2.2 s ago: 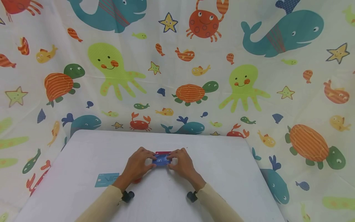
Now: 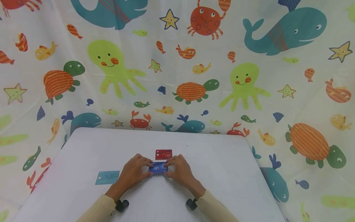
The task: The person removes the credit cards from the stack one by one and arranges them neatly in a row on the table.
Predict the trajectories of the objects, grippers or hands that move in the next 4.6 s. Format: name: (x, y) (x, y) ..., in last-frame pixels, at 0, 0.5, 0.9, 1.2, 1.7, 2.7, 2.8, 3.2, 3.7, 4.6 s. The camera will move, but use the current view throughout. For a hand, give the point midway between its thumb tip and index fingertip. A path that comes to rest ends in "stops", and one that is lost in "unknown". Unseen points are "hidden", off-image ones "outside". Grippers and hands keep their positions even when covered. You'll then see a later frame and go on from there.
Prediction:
dark blue VIP card: (159, 168) (157, 169) (155, 171) (155, 172) stops
left hand: (150, 171) (148, 172) (147, 173) (146, 175) (147, 176) (146, 176) (146, 176) (148, 172) (150, 166) (153, 159)
right hand: (160, 170) (158, 172) (157, 174) (157, 175) (157, 176) (157, 177) (157, 176) (159, 170) (162, 163) (166, 157)

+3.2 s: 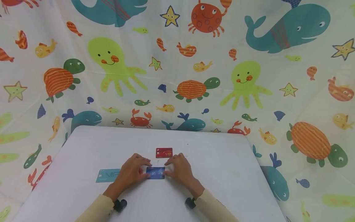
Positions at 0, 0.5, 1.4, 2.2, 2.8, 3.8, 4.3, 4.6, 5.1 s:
red VIP card: (164, 153) (164, 153) (164, 152) (164, 153) (164, 153) (165, 154) (167, 156) (169, 157) (172, 159)
left hand: (148, 170) (150, 165) (153, 157) (156, 156) (157, 156) (157, 156) (159, 159) (160, 159) (163, 160)
right hand: (160, 169) (163, 161) (166, 156) (165, 154) (165, 154) (166, 155) (169, 157) (170, 158) (173, 161)

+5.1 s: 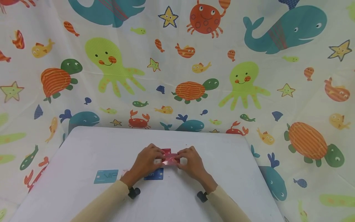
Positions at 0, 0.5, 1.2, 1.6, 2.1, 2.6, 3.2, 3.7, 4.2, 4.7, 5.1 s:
red VIP card: (170, 160) (173, 163) (175, 169) (175, 171) stops
left hand: (162, 161) (164, 166) (166, 172) (167, 173) (167, 175) (167, 175) (165, 173) (161, 168) (157, 162) (154, 159) (153, 158)
right hand: (171, 162) (174, 166) (176, 171) (176, 173) (176, 174) (175, 175) (175, 170) (174, 165) (171, 159) (168, 156) (167, 155)

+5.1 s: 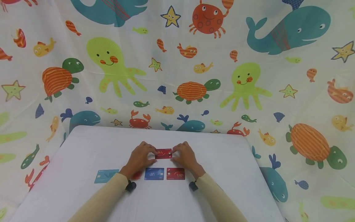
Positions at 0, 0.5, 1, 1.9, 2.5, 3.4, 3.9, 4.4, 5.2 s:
red VIP card: (164, 154) (164, 153) (164, 153) (164, 154) (167, 156) (173, 157) (177, 159) (181, 160) (189, 159)
left hand: (154, 158) (155, 157) (156, 156) (157, 157) (160, 159) (165, 160) (169, 161) (173, 163) (181, 162)
right hand: (167, 155) (167, 155) (165, 155) (167, 156) (169, 158) (175, 159) (179, 161) (183, 163) (191, 163)

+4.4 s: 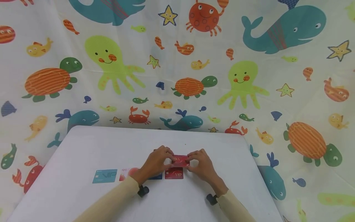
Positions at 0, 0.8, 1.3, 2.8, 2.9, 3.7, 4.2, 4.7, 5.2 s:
red VIP card: (180, 161) (190, 159) (194, 161) (197, 164) (197, 164) (199, 166) stops
left hand: (172, 164) (181, 162) (184, 164) (189, 167) (190, 168) (192, 169) (190, 168) (184, 166) (178, 164)
right hand: (182, 164) (190, 163) (193, 165) (198, 167) (198, 168) (200, 169) (199, 166) (194, 164) (192, 162)

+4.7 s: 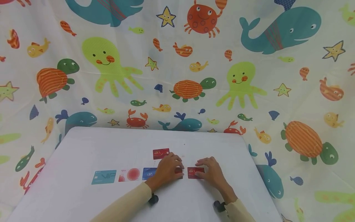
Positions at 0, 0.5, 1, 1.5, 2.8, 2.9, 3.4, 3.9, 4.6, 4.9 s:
left hand: (181, 171) (174, 169) (167, 167) (163, 163) (157, 158) stops
right hand: (192, 169) (189, 167) (187, 166) (182, 164) (170, 159) (169, 158) (167, 157) (166, 157) (162, 156) (163, 156)

